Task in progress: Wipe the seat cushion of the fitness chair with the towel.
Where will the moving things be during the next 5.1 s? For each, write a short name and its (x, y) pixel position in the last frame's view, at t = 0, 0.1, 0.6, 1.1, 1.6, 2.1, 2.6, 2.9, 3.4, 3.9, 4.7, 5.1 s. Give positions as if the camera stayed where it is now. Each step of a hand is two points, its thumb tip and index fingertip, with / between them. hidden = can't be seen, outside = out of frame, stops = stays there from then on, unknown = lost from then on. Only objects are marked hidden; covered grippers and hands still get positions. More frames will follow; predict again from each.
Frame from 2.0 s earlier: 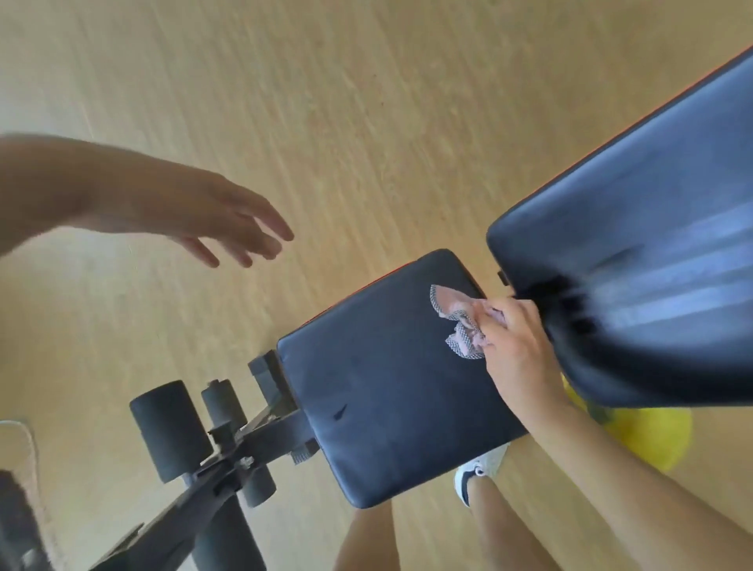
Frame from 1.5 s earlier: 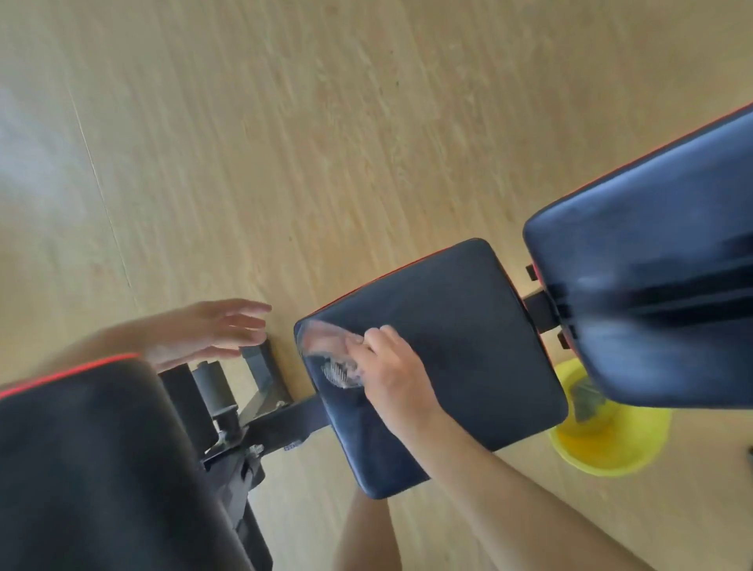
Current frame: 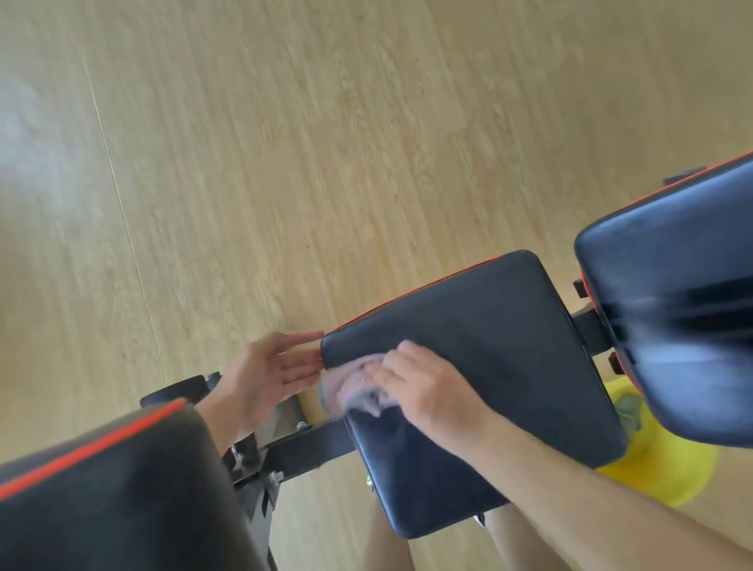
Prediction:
small pink towel: (355, 386) (413, 305) (406, 298) (335, 317) (339, 467) (426, 520) (430, 522) (542, 305) (470, 263) (436, 270) (594, 385) (489, 488)
left hand: (294, 342)/(324, 338) (308, 344)/(328, 335) (307, 375)/(328, 348) (269, 376)/(285, 354) (329, 381)/(326, 358) stops
right hand: (393, 367)/(391, 380) (447, 324)/(433, 324) (421, 321)/(418, 331) (359, 335)/(351, 345) (377, 461)/(384, 481) (461, 497)/(478, 514) (479, 505)/(469, 523) (573, 348)/(558, 310) (490, 256)/(502, 268) (456, 267)/(450, 270) (603, 413)/(608, 420) (513, 459)/(508, 492)

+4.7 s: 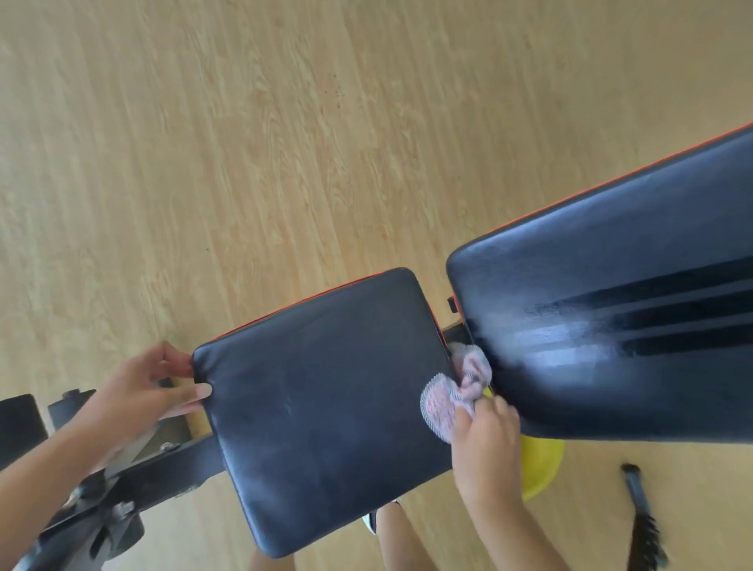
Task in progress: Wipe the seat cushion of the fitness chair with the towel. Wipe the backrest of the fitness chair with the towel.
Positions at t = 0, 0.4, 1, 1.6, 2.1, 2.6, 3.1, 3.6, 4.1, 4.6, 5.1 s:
small pink towel: (455, 393) (361, 498) outside (242, 559) (304, 453) (554, 419) outside outside outside outside outside
left hand: (205, 392)/(193, 375) (203, 395)/(191, 377) (199, 394)/(186, 374) (199, 398)/(190, 372) (150, 383)/(161, 355) (478, 271)/(410, 227) outside outside outside outside outside
right hand: (461, 418)/(464, 425) (383, 467)/(381, 500) outside (277, 523)/(275, 537) (364, 473)/(352, 466) (580, 432)/(589, 402) outside outside outside outside outside

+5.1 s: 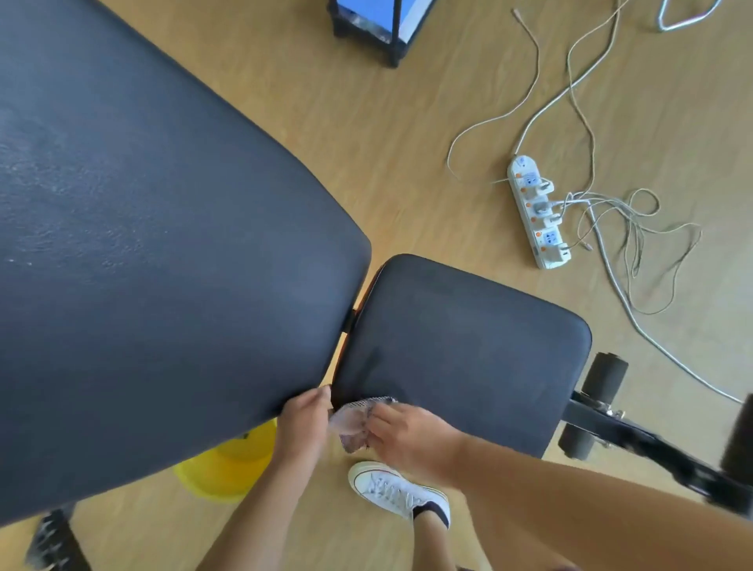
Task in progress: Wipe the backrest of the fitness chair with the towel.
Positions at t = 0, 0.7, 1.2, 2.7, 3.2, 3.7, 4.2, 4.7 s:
small pink towel: (355, 421) (519, 347) (478, 450) (420, 250) (592, 300) (570, 394) (549, 463) (365, 435)
left hand: (326, 393)/(336, 410) (358, 381)/(330, 411) (356, 378)/(337, 394) (361, 389)/(344, 399) (365, 382)/(341, 391) (363, 390)/(345, 400) (341, 400)/(339, 411) (360, 380)/(344, 399)
right hand: (388, 438)/(385, 442) (523, 386)/(521, 392) (510, 446)/(513, 471) (428, 278)/(443, 277) (576, 319)/(618, 342) (553, 403)/(574, 433) (525, 467)/(555, 510) (370, 420)/(361, 431)

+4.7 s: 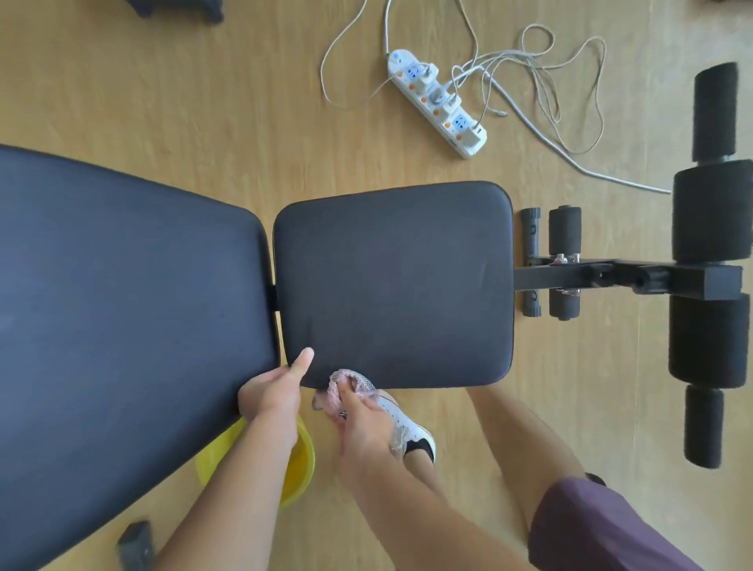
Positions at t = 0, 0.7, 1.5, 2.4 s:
small pink towel: (342, 393) (494, 381) (514, 294) (336, 250)
right hand: (341, 378)/(339, 392) (477, 375)/(479, 392) (500, 305)/(541, 317) (368, 284)/(356, 280)

